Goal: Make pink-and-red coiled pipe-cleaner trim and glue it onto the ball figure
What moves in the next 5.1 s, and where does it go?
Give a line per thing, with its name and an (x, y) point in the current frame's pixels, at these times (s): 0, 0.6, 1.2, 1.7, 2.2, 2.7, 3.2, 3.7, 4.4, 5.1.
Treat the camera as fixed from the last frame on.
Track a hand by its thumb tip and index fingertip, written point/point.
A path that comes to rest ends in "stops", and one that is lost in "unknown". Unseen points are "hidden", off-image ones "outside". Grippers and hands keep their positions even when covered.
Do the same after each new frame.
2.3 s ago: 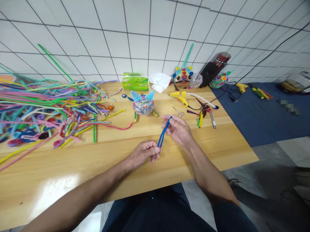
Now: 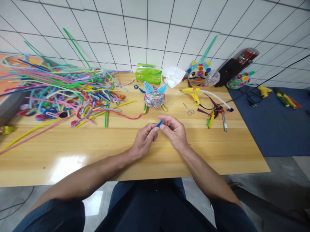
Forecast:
right hand: (159, 125)/(157, 118) (158, 125)/(157, 118) (157, 125)/(155, 117) (157, 125)/(154, 118) (157, 125)/(153, 119) (157, 124)/(155, 116) (155, 124)/(151, 123) stops

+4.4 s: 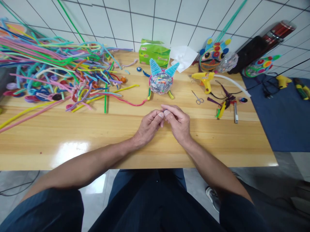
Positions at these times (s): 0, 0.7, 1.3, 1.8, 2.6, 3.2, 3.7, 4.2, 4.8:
folded blue pipe cleaner: (165, 110) (164, 111) (169, 113) (174, 110) (158, 108) (149, 108) (155, 110) (158, 106) (159, 102)
left hand: (167, 112)/(162, 123) (167, 111)/(163, 121) (172, 116)/(167, 123) (169, 118)/(167, 124) (167, 110)/(164, 106) (165, 107)/(159, 115) (166, 109)/(161, 118) (163, 101)/(156, 109) (156, 93)/(154, 93)
right hand: (164, 111)/(159, 106) (164, 110)/(158, 109) (170, 103)/(168, 109) (185, 95)/(182, 102) (168, 104)/(171, 105) (168, 106)/(168, 107) (170, 108)/(169, 108) (167, 115)/(166, 121) (163, 116)/(163, 122)

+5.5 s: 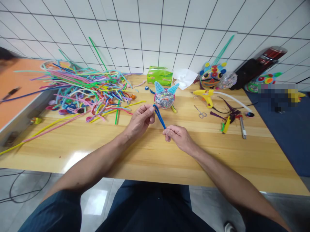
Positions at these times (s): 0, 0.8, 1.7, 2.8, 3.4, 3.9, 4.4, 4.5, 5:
folded blue pipe cleaner: (160, 117) (159, 118) (159, 118) (157, 121) (158, 120) (159, 121) (167, 122) (175, 125) (170, 127)
left hand: (157, 108)/(155, 110) (155, 106)/(156, 104) (155, 107)/(157, 105) (158, 105)/(154, 108) (159, 108)/(158, 109) (159, 111)/(158, 110) (171, 125)/(165, 131) (174, 130)/(166, 137) (171, 128)/(171, 134)
right hand: (164, 130)/(163, 136) (162, 131)/(161, 136) (163, 130)/(161, 136) (161, 132)/(160, 138) (161, 133)/(159, 138) (162, 132)/(159, 137) (168, 126)/(169, 126) (170, 125)/(171, 125) (172, 121)/(171, 125)

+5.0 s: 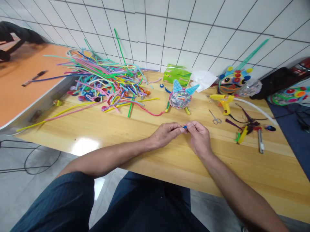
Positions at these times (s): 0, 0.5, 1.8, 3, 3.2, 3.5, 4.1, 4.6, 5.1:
folded blue pipe cleaner: (185, 128) (183, 126) (183, 123) (174, 134) stops
light pink pipe cleaner: hidden hidden hidden (132, 102) (129, 101) (130, 99) (150, 109) (154, 114) (154, 111)
short red pipe cleaner: hidden hidden hidden (135, 96) (131, 98) (129, 104) (148, 115) (156, 117) (154, 118)
left hand: (185, 129)/(183, 135) (182, 130)/(181, 135) (178, 118)/(179, 116) (131, 102)/(131, 103) (130, 100)/(129, 100) (128, 95)/(127, 101) (154, 101)/(148, 108) (149, 113)/(150, 114) (148, 115)/(150, 113)
right hand: (187, 122)/(185, 126) (190, 118)/(187, 122) (192, 115)/(195, 115) (128, 95)/(134, 98) (126, 100)/(132, 103) (129, 102)/(132, 105) (148, 107)/(152, 110) (164, 112)/(167, 109) (156, 114)/(156, 118)

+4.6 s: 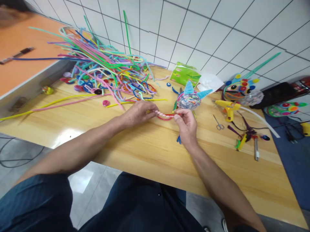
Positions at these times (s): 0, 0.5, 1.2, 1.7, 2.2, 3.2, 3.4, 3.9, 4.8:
light pink pipe cleaner: (163, 115) (162, 112) (164, 119) (163, 121) (184, 116) (174, 132) (180, 138) (177, 138) (169, 141)
short red pipe cleaner: (165, 119) (161, 119) (158, 122) (166, 121) (175, 115) (178, 131) (183, 132) (179, 134) (170, 138)
long wavy red pipe cleaner: (151, 111) (151, 111) (151, 111) (151, 111) (151, 111) (151, 111) (166, 125) (137, 110) (137, 110)
left hand: (158, 113)/(158, 115) (155, 115)/(157, 114) (158, 124)/(158, 122) (155, 120)/(156, 122) (144, 88)/(138, 80) (186, 118)/(174, 120) (171, 114)/(165, 117) (183, 118)/(175, 123) (178, 124)/(172, 130)
right hand: (175, 115)/(177, 112) (165, 116)/(164, 120) (159, 120)/(161, 123) (158, 120)/(160, 124) (174, 113)/(173, 116) (178, 121)/(179, 122) (181, 121)/(182, 122) (179, 124)/(180, 124) (176, 130)/(177, 137)

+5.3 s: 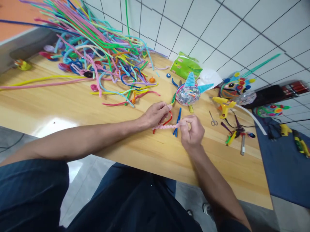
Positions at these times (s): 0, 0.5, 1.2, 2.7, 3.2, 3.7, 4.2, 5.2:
light pink pipe cleaner: (169, 127) (176, 122) (179, 116) (182, 134) (218, 127) (197, 118) (194, 116) (197, 121)
short red pipe cleaner: (168, 120) (179, 113) (175, 107) (175, 107) (167, 98) (167, 116) stops
left hand: (173, 105)/(167, 112) (182, 121)/(175, 122) (186, 114)/(173, 118) (175, 116)/(167, 123) (168, 103)/(160, 110) (184, 125)/(176, 124) (183, 119)/(172, 122) (175, 132)/(171, 136)
right hand: (181, 121)/(178, 125) (184, 116)/(184, 118) (171, 121)/(170, 126) (174, 125)/(176, 134) (193, 123)/(189, 134) (185, 118)/(181, 130) (191, 114)/(186, 120) (217, 106)/(211, 112)

